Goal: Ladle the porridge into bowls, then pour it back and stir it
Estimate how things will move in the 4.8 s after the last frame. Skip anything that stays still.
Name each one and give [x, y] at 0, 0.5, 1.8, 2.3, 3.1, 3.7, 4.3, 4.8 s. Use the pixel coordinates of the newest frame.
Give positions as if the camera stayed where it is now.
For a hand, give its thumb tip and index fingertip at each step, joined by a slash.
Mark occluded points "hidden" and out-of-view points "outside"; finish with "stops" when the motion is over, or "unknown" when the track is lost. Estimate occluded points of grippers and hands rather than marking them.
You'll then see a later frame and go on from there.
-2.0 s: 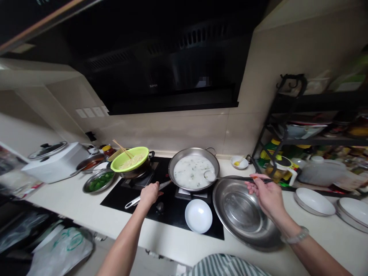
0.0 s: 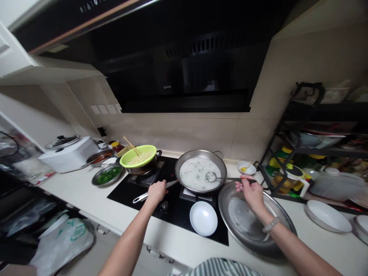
long metal ladle with dark handle: [230, 179] [230, 179] [230, 177] [230, 178] [266, 194] [264, 217] [244, 177] [231, 174]
right hand: [240, 176]/[241, 177] [242, 177]/[243, 178] [239, 175]/[239, 176] [241, 175]/[241, 177] [287, 196]/[287, 194] [281, 243]/[279, 230] [259, 182]/[258, 179] [238, 173]/[238, 173]

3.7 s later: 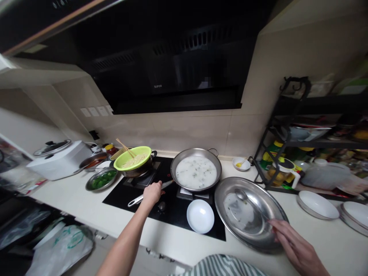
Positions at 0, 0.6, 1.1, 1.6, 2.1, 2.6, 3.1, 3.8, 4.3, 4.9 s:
long metal ladle with dark handle: [258, 211] [238, 173] [225, 170] [227, 172] [227, 174] [227, 174] [228, 176] [244, 179] [265, 212] [241, 180]
right hand: [274, 235]/[272, 222] [251, 177]/[251, 174] [232, 169]/[232, 169] [238, 168]/[240, 170] [238, 170]/[240, 172] [238, 171]/[237, 172] [239, 172]/[240, 173] [261, 179]/[261, 178] [279, 225]/[275, 216] [257, 186]/[256, 183]

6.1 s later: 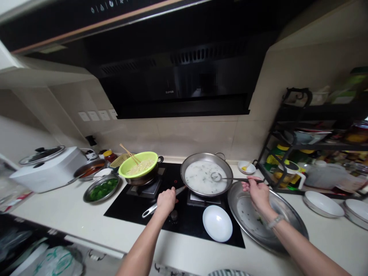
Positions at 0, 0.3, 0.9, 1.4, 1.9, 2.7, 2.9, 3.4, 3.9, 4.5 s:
long metal ladle with dark handle: [235, 179] [236, 179] [236, 179] [239, 179] [240, 186] [284, 206] [291, 218] [284, 231] [259, 192] [236, 185]
right hand: [247, 176]/[249, 177] [248, 176]/[250, 176] [248, 176]/[249, 177] [252, 177]/[252, 178] [253, 185]/[254, 185] [305, 209]/[307, 210] [309, 222]/[310, 222] [304, 253]/[301, 243] [276, 199]/[277, 197] [247, 180]/[246, 181]

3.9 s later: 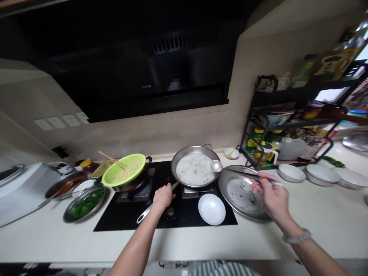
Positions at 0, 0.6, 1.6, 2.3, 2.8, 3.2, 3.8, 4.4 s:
long metal ladle with dark handle: [244, 173] [224, 171] [227, 168] [226, 169] [227, 169] [244, 165] [258, 187] [260, 175]
right hand: [258, 177]/[258, 174] [233, 165]/[232, 166] [236, 165]/[235, 166] [237, 165]/[237, 166] [238, 165]/[237, 166] [257, 164]/[258, 163] [272, 196]/[267, 190] [276, 179]/[277, 176]

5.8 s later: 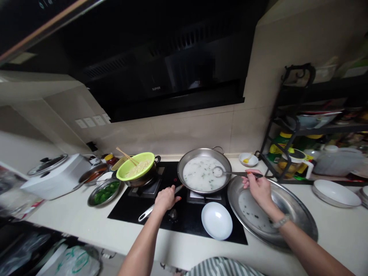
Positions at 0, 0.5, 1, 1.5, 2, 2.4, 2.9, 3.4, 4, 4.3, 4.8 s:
long metal ladle with dark handle: [236, 173] [236, 175] [236, 173] [240, 175] [285, 192] [277, 208] [257, 179] [230, 180] [235, 178] stops
right hand: [246, 171]/[247, 171] [247, 171]/[249, 172] [248, 169]/[250, 170] [253, 171]/[255, 171] [303, 194]/[307, 192] [292, 231]/[288, 218] [276, 182]/[275, 180] [242, 179]/[240, 179] [248, 174]/[248, 176] stops

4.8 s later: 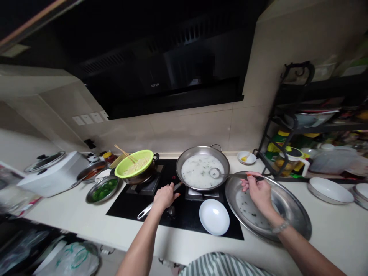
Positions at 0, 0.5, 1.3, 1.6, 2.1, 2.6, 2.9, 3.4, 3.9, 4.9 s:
long metal ladle with dark handle: [235, 176] [235, 176] [235, 176] [237, 177] [280, 193] [276, 191] [238, 176] [228, 173] [234, 174] [279, 196]
right hand: [247, 173]/[247, 173] [248, 173]/[248, 174] [248, 173]/[247, 174] [251, 174]/[252, 174] [297, 197]/[297, 194] [294, 205]/[289, 197] [251, 181]/[249, 178] [237, 172]/[237, 172] [247, 170]/[247, 171] [298, 199]/[298, 197]

